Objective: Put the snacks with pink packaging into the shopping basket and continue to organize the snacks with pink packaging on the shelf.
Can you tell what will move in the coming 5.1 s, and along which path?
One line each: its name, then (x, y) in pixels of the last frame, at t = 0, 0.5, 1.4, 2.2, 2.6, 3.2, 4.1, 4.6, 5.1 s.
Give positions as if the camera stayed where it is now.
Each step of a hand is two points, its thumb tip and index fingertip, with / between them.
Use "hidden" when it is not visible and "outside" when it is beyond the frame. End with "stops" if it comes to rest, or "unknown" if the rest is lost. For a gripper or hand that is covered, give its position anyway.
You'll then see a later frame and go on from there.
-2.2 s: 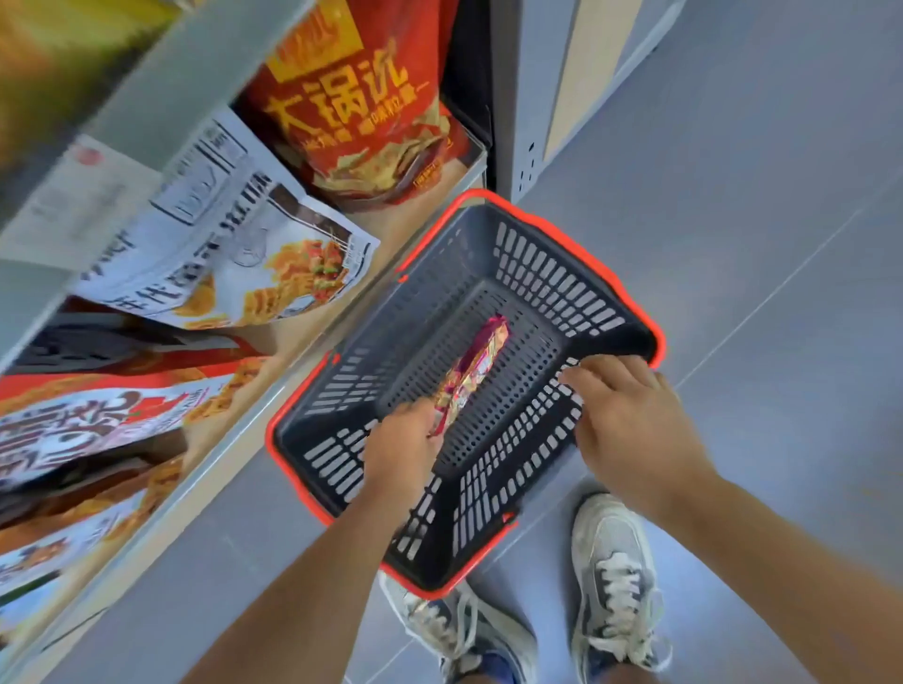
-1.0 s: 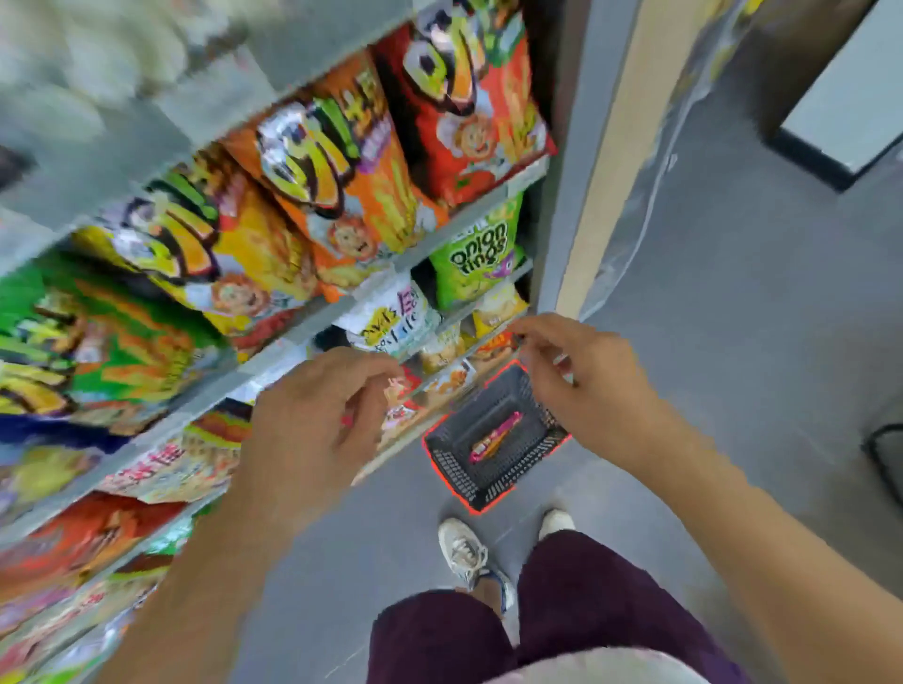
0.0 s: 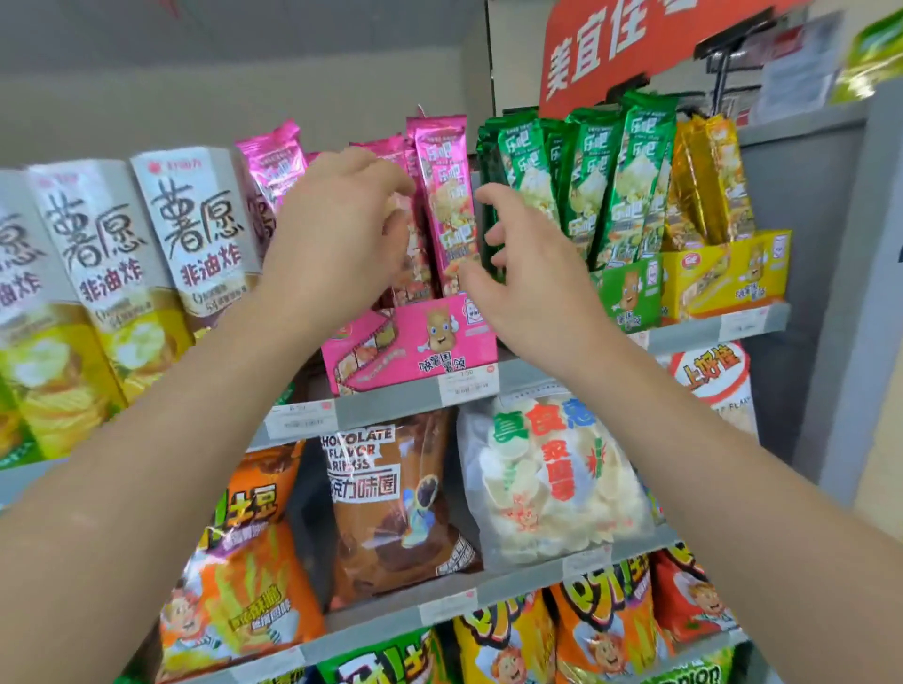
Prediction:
pink snack pack: (405, 240) (417, 241) (345, 219) (387, 342) (392, 350) (392, 339) (402, 287) (378, 210) (343, 38)
left hand: (389, 203)/(401, 182) (426, 193)/(425, 106) (305, 100)/(289, 71) (330, 162)/(358, 193) (355, 209)/(391, 216) (382, 214)/(375, 218) (345, 179)/(330, 167) (359, 117)/(285, 58) outside
right hand: (458, 252)/(472, 190) (442, 255)/(449, 177) (442, 263)/(451, 212) (424, 433)/(398, 402) (394, 450)/(421, 382) (423, 418)/(410, 397) (433, 435)/(463, 357) (434, 375)/(458, 289) (463, 268)/(478, 242)

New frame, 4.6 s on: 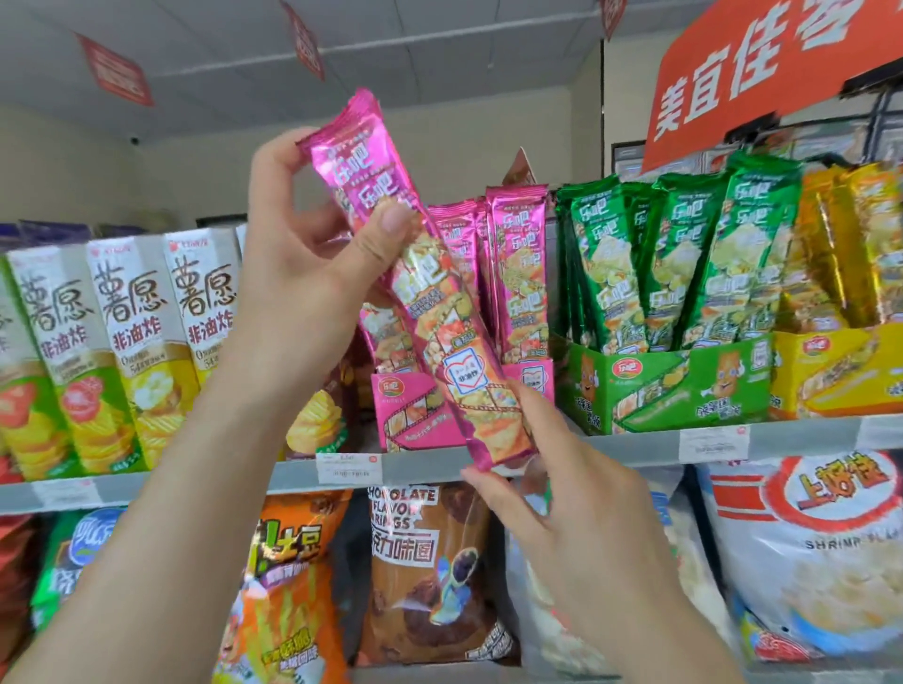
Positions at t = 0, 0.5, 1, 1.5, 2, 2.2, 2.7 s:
pink snack pack: (426, 289) (403, 136) (476, 293) (441, 317) (417, 328) (414, 329) (408, 322)
pink cardboard display box: (444, 409) (444, 409) (465, 407) (433, 408) stops
left hand: (410, 205)/(351, 154) (396, 51)/outside (493, 264)/(473, 196) (482, 221)/(452, 150) (417, 237)/(413, 217) (422, 235)/(417, 205) (435, 213)/(442, 191)
right hand: (465, 463)/(506, 368) (517, 343)/(539, 314) (492, 376)/(559, 297) (462, 402)/(503, 350) (512, 289)/(509, 264) (478, 275)/(493, 251) (476, 257)/(488, 248)

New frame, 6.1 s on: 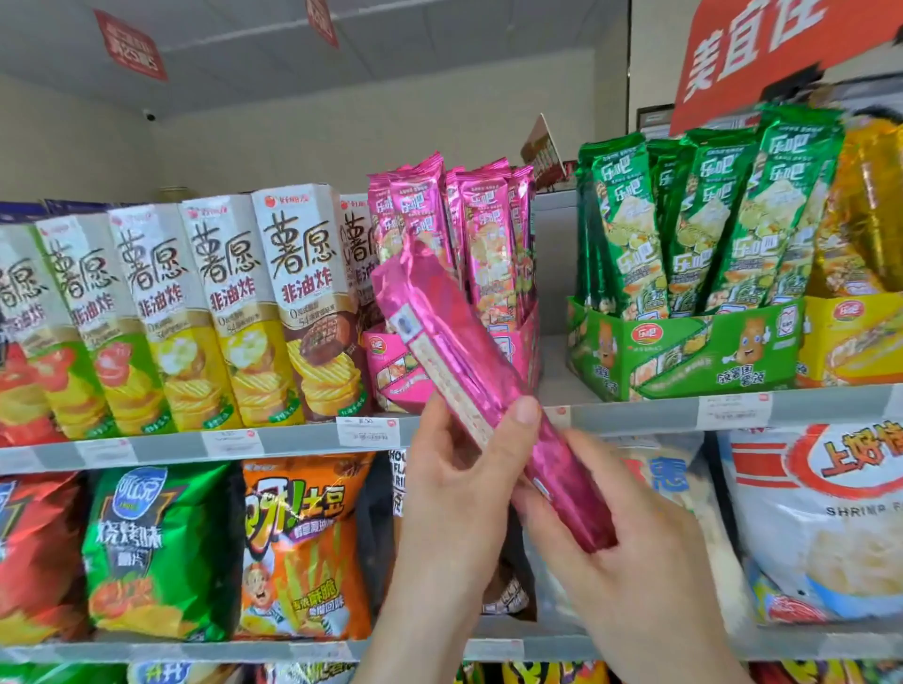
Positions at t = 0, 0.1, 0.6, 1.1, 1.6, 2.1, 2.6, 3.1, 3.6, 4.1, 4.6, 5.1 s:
pink snack pack: (490, 392) (485, 391) (464, 388) (456, 393) (461, 394) (502, 401) (587, 428) (575, 342) (623, 85) (477, 188) (502, 242) hidden
left hand: (537, 409)/(528, 378) (520, 406)/(499, 368) (475, 383)/(485, 348) (445, 368)/(458, 340) (415, 346)/(442, 324) (480, 323)/(496, 319) (589, 348)/(559, 287) (529, 133)/(535, 184) (503, 188)/(489, 181) (461, 175)/(465, 164) (475, 168)/(480, 173) (453, 156)/(426, 197)
right hand: (494, 518)/(508, 446) (547, 508)/(523, 437) (512, 517)/(518, 422) (563, 566)/(532, 448) (600, 548)/(570, 467) (519, 572)/(511, 503) (547, 444)/(567, 311) (551, 294)/(575, 208) (619, 33)/outside (457, 163)/(477, 96) (521, 190)/(513, 158) (461, 175)/(463, 159)

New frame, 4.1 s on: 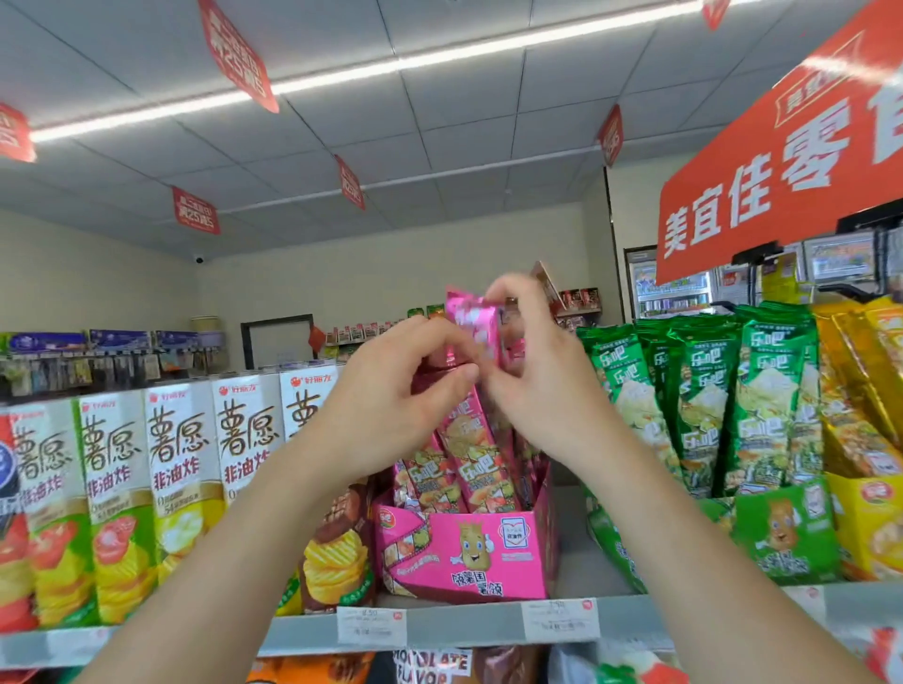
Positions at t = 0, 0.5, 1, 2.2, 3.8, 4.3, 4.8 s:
pink snack pack: (487, 374) (512, 411) hidden hidden hidden hidden hidden
pink snack pack: hidden hidden hidden (605, 676) (523, 664) (527, 648) (545, 626)
left hand: (472, 367)/(475, 355) (484, 356)/(489, 353) (465, 351)/(439, 377) (617, 614)/(607, 535) unknown
right hand: (468, 351)/(485, 302) (527, 364)/(518, 337) (471, 350)/(473, 335) (595, 493)/(551, 450) outside outside outside

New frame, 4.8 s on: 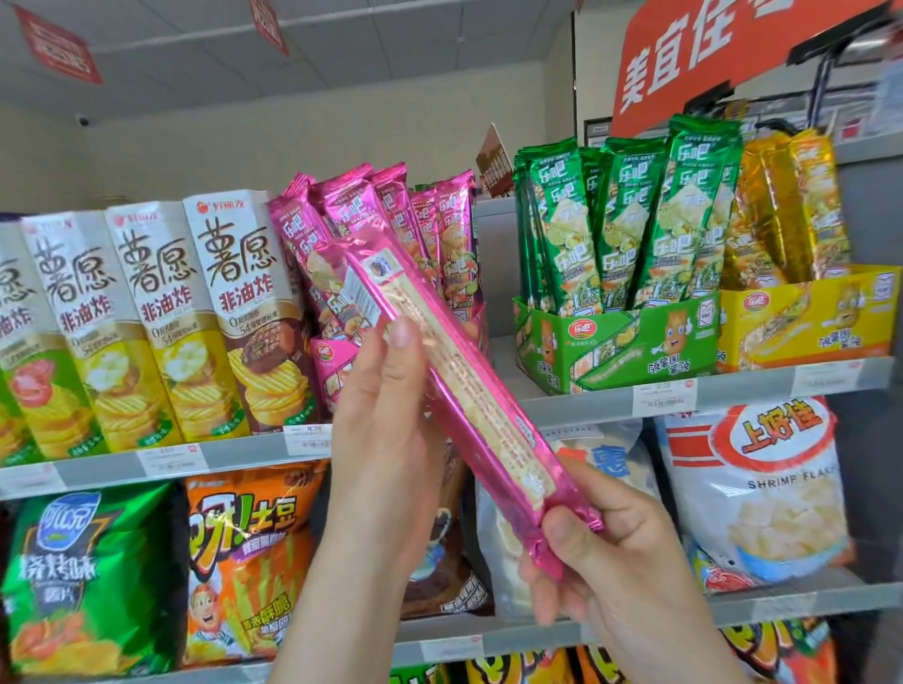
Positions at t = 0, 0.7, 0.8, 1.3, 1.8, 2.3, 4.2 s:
pink snack pack: (459, 395) (459, 339) (469, 338) (487, 331) (500, 283) (456, 115) hidden
left hand: (407, 313)/(423, 312) (461, 315)/(473, 299) (469, 304)/(484, 304) (495, 297)/(453, 247) (491, 248)/(488, 192) (411, 176)/(415, 153) (419, 115)/(444, 127)
right hand: (543, 539)/(509, 455) (509, 528)/(538, 462) (496, 525)/(543, 460) (494, 513)/(530, 435) (496, 277)/(478, 207) (447, 111)/(480, 29) (550, 122)/(527, 86)

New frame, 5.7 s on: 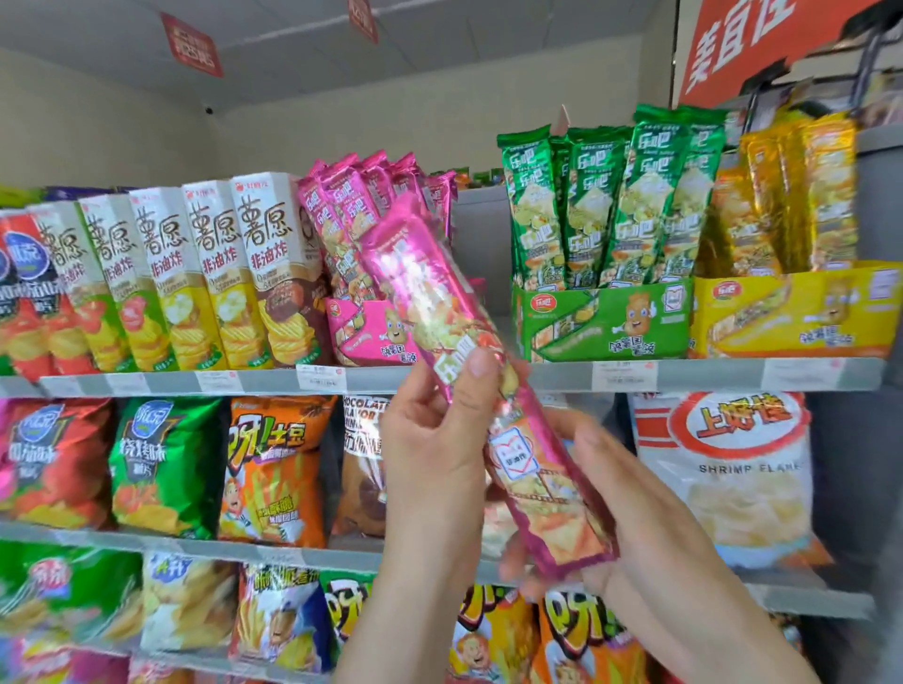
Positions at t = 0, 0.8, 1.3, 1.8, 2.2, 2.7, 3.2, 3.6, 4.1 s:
pink snack pack: (483, 388) (495, 389) (438, 402) (466, 402) (473, 384) (433, 292) (403, 87) (423, 68) (427, 169)
left hand: (485, 355)/(489, 353) (530, 422)/(528, 398) (467, 377)/(489, 398) (452, 339)/(460, 334) (439, 298)/(448, 299) (393, 223)/(373, 175) (392, 71)/outside (387, 39)/outside (393, 175)/(418, 147)

